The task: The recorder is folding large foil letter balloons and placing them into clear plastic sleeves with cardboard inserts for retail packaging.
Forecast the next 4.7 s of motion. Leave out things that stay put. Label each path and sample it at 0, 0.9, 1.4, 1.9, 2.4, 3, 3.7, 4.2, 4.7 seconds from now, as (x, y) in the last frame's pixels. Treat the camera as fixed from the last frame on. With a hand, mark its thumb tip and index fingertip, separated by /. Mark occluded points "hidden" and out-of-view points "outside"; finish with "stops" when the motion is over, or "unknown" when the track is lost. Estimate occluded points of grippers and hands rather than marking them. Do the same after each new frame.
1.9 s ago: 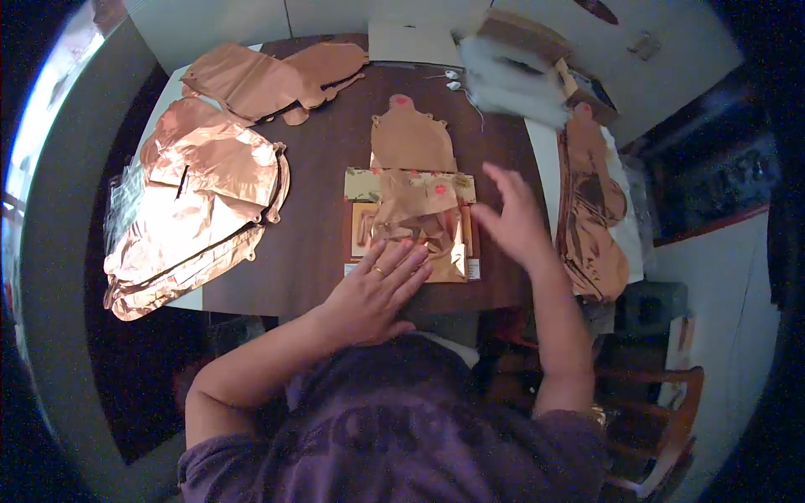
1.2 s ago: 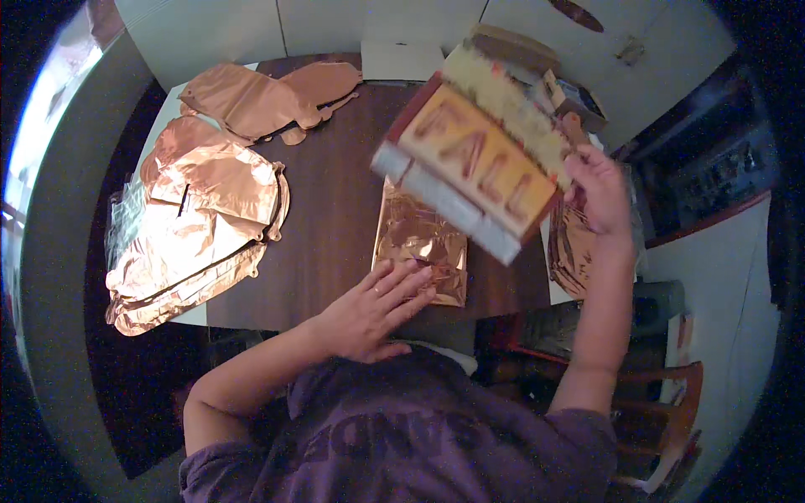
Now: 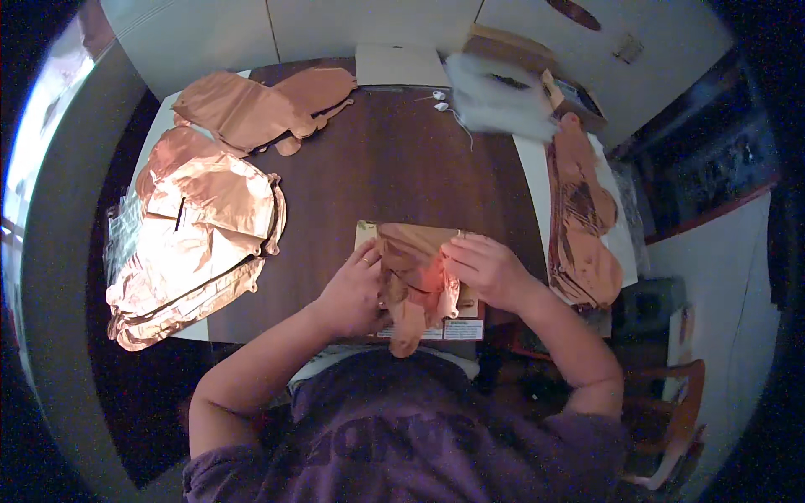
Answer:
copper foil letter balloon bundle: (418, 277) (414, 281) (427, 303) (455, 267) (427, 274) (420, 281) (425, 280) (419, 286) (417, 298)
FALL printed cardboard insert: (420, 284) (420, 292) (433, 317) (466, 281) (431, 288) (429, 295) (428, 295) (415, 303) (415, 310)
left hand: (398, 311)/(412, 275) (390, 316)/(401, 252) (401, 354)/(405, 286) (434, 313)/(432, 264) (413, 337)/(422, 298) (386, 346)/(396, 320) (423, 302)/(415, 240) (427, 310)/(409, 247) (422, 329)/(411, 257)
right hand: (461, 272)/(449, 264) (416, 289)/(428, 232) (434, 353)/(427, 320) (469, 294)/(471, 277) (489, 330)/(493, 326) (419, 348)/(423, 293) (411, 345)/(416, 304) (470, 346)/(485, 312) (471, 336)/(462, 339)

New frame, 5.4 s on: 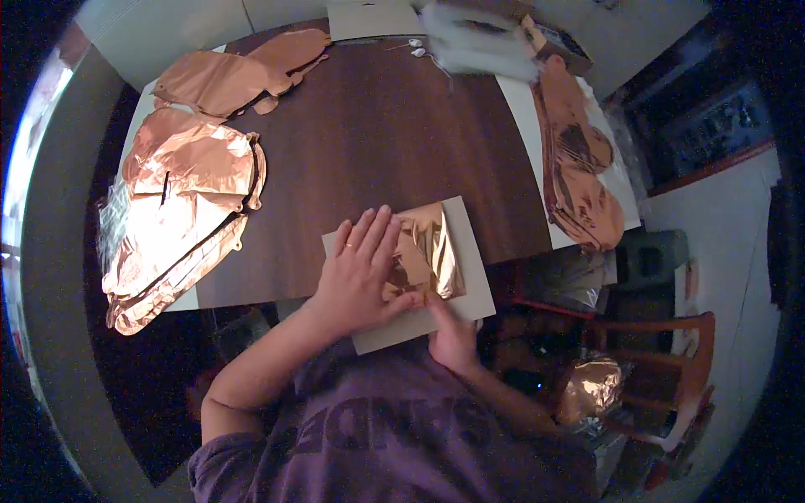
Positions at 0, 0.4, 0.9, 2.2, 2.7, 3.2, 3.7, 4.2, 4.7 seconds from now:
copper foil letter balloon bundle: (410, 258) (408, 260) (408, 243) (392, 223) (396, 219) (401, 218) (394, 239) (392, 242) (387, 227)
FALL printed cardboard insert: (409, 274) (412, 271) (413, 257) (395, 241) (397, 236) (398, 238) (383, 254) (388, 258) (379, 241)
left hand: (413, 285)/(392, 218) (388, 216)/(385, 215) (395, 203)/(377, 181) (380, 240)/(357, 187) (371, 270)/(371, 224) (399, 245)/(388, 191) (398, 234)/(389, 186) (393, 192)/(380, 191) (383, 196)/(368, 183)
right hand: (430, 306)/(437, 286) (427, 305)/(434, 289) (428, 296)/(427, 274) (406, 223)/(418, 170) (459, 225)/(471, 202) (464, 269)/(463, 271) (437, 272)/(435, 263) (439, 272)/(440, 264) (431, 256)/(425, 257)

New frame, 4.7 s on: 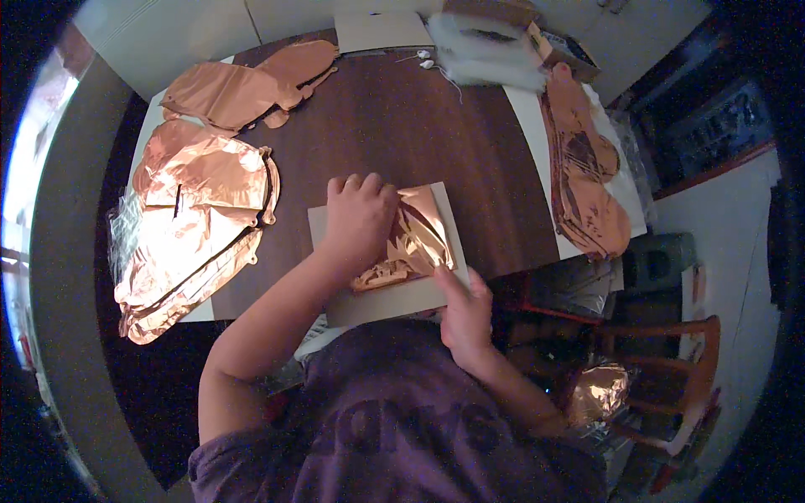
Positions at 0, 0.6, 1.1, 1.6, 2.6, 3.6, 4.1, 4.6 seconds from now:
copper foil letter balloon bundle: (399, 240) (403, 246) (409, 249) (408, 233) (397, 237) (401, 248) (399, 237) (396, 218)
FALL printed cardboard insert: (391, 254) (400, 260) (407, 266) (401, 250) (395, 256) (529, 150) (392, 209) (392, 209)
left hand: (394, 209)/(379, 197) (388, 202)/(384, 199) (397, 211)/(378, 194) (414, 250)/(389, 196) (370, 282)/(364, 220) (370, 300)/(374, 243) (367, 296)/(372, 232) (361, 268)/(368, 237)
right hand: (442, 267)/(436, 268) (454, 273)/(450, 267) (457, 276)/(454, 274) (461, 267)/(461, 267) (425, 229)/(436, 184) (567, 208)/(566, 203) (467, 200)/(483, 194) (433, 191)/(419, 173)

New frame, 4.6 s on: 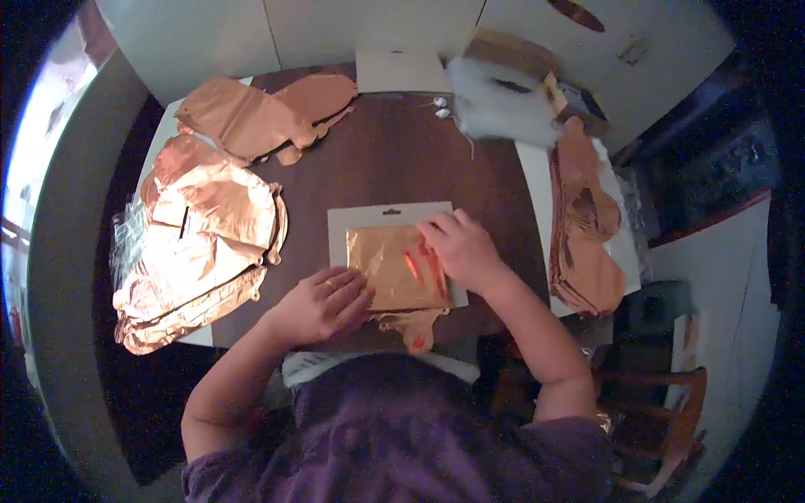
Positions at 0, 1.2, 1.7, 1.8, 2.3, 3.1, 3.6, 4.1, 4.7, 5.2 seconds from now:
copper foil letter balloon bundle: (398, 269) (404, 265) (400, 257) (405, 258) (405, 287) (409, 275) (400, 259) (395, 256) (401, 262) (394, 263)
small white ribbon coil: (443, 113) (474, 286) (410, 259) (416, 237) hidden hidden hidden hidden hidden hidden
left hand: (360, 314)/(370, 288) (356, 268)/(370, 243) (361, 222)/(369, 207) (365, 221)/(372, 206) (360, 262)/(370, 243) (364, 311)/(376, 294) (397, 293)/(393, 222) (396, 294)/(381, 226) (414, 284)/(384, 225) (403, 286)/(374, 228)
right hand: (436, 244)/(425, 225) (484, 284)/(479, 274) (418, 266)/(414, 258) (427, 245)/(427, 233) (428, 357)/(417, 328) (479, 274)/(483, 240) (415, 251)/(414, 212) (408, 248)/(413, 203) (411, 255)/(417, 209) (400, 257)/(410, 212)

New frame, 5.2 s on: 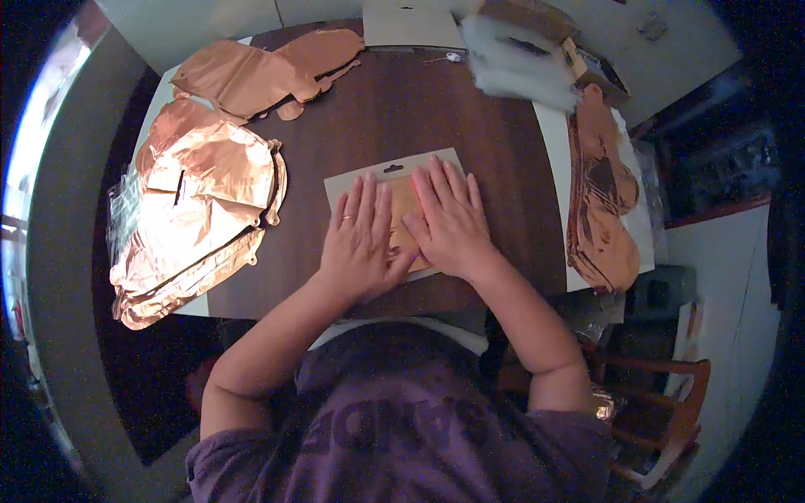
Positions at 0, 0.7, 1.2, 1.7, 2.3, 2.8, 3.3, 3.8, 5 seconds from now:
copper foil letter balloon bundle: (402, 224) (406, 221) (441, 302) (470, 276) (502, 264) (561, 272) (455, 313) (443, 316) (426, 299)
FALL printed cardboard insert: (400, 218) (403, 220) (434, 293) (477, 269) (511, 256) (565, 261) (447, 312) (439, 316) (428, 297)
clear plastic sleeve: hidden hidden hidden hidden (514, 73) (530, 72) (428, 200) (431, 215) (418, 224)
left hand: (412, 248)/(382, 186) (420, 231)/(390, 170) (441, 322)/(423, 252) (488, 115)/(483, 97) (506, 64)/(501, 60) (524, 49)/(517, 45) (388, 230)/(384, 218) (396, 259)/(395, 247) (344, 261)/(320, 215)
right hand: (409, 217)/(421, 170) (411, 213)/(424, 164) (458, 353)/(454, 350) (494, 304)/(498, 279) (525, 301)/(524, 285) (578, 308)/(581, 286) (496, 325)/(484, 297) (481, 328)/(473, 298) (448, 330)/(441, 322)

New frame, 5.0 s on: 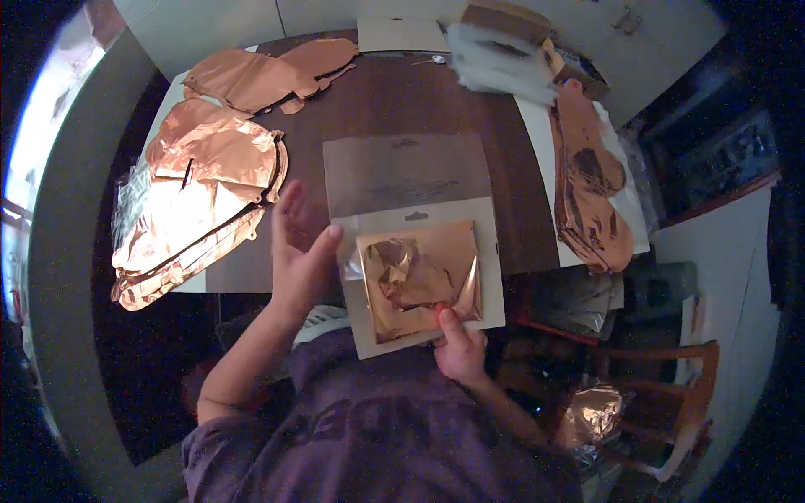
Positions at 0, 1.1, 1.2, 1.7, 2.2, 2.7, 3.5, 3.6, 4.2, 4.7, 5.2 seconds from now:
copper foil letter balloon bundle: (420, 280) (388, 275) (391, 274) (375, 266) (369, 244) (373, 237) (377, 219) (378, 217) (378, 217) (378, 215) (393, 223)
FALL printed cardboard insert: (421, 275) (389, 265) (392, 265) (377, 254) (370, 237) (375, 230) (378, 212) (379, 210) (379, 210) (378, 208) (393, 216)
clear plastic sleeve: (410, 207) (389, 261) (392, 261) (376, 249) (370, 237) (375, 230) (378, 212) (379, 210) (379, 210) (378, 208) (393, 216)
thin clear straw: hidden hidden hidden hidden hidden hidden hidden hidden (391, 70) (456, 242) (432, 266)
left hand: (339, 227)/(318, 188) (356, 345)/(368, 313) (358, 344)/(370, 312) (380, 323)/(388, 300) (365, 305)/(383, 307) (368, 295)/(369, 236) unknown
right hand: (443, 309)/(436, 304) (455, 324)/(470, 288) (446, 324)/(466, 279) (410, 316)/(402, 296) (396, 303)/(391, 283) (429, 285)/(433, 256) (459, 296)/(449, 253) (464, 207)/(459, 191) (403, 71)/(404, 65) (470, 252)/(476, 241) (450, 270)/(462, 261)

